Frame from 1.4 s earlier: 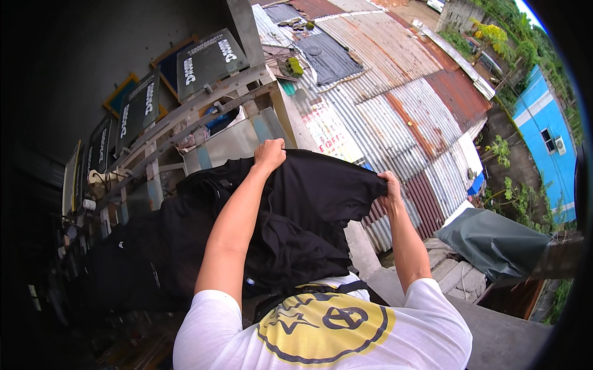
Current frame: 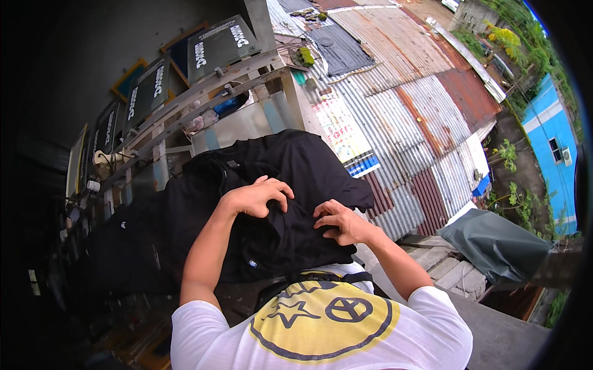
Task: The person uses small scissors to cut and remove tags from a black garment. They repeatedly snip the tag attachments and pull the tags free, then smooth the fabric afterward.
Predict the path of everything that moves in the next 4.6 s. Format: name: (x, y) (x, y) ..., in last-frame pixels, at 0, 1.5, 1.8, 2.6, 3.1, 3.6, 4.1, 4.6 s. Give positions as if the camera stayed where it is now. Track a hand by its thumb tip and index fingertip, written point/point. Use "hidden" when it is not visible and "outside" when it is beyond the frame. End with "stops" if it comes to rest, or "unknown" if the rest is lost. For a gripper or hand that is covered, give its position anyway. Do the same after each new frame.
left hand: (259, 211)/(280, 214) (283, 222)/(288, 224) (281, 220)/(287, 222) (279, 219)/(291, 221) (316, 259)/(316, 251) (327, 223)/(328, 219) (323, 222)/(326, 220) (264, 188)/(285, 177)
right hand: (329, 239)/(323, 230) (328, 253)/(319, 251) (353, 231)/(351, 230) (348, 234)/(347, 234) (350, 226)/(347, 218) (337, 257)/(330, 251) (396, 177)/(411, 183) (314, 231)/(299, 220)

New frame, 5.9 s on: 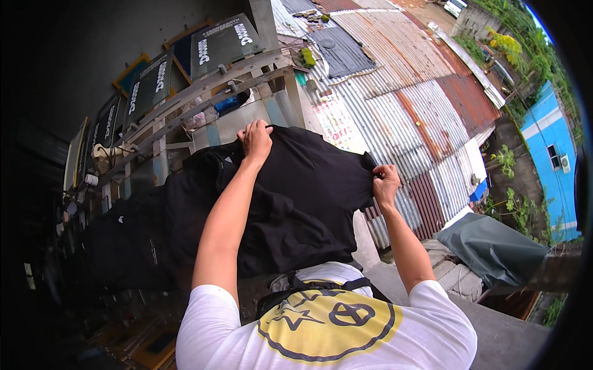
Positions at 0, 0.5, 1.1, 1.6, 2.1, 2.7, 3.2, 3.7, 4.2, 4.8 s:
black T-shirt: (292, 196) (283, 199) (285, 196) (285, 196) (288, 197) (292, 200) (293, 198) (286, 200) (280, 203) (281, 198)
left hand: (268, 128)/(265, 127) (240, 198)/(257, 197) (264, 139)/(261, 135) (255, 142)/(255, 139) (266, 137)/(266, 133) (286, 152)/(292, 143) (285, 152)/(292, 143) (259, 174)/(278, 165) (260, 167)/(269, 163) (274, 160)/(272, 153)
right hand: (379, 179)/(376, 172) (289, 267)/(275, 246) (389, 195)/(392, 186) (316, 172)/(302, 153) (385, 164)/(381, 162) (370, 179)/(369, 183) (401, 177)/(399, 174) (288, 248)/(283, 245) (327, 215)/(331, 214) (322, 161)/(316, 144)

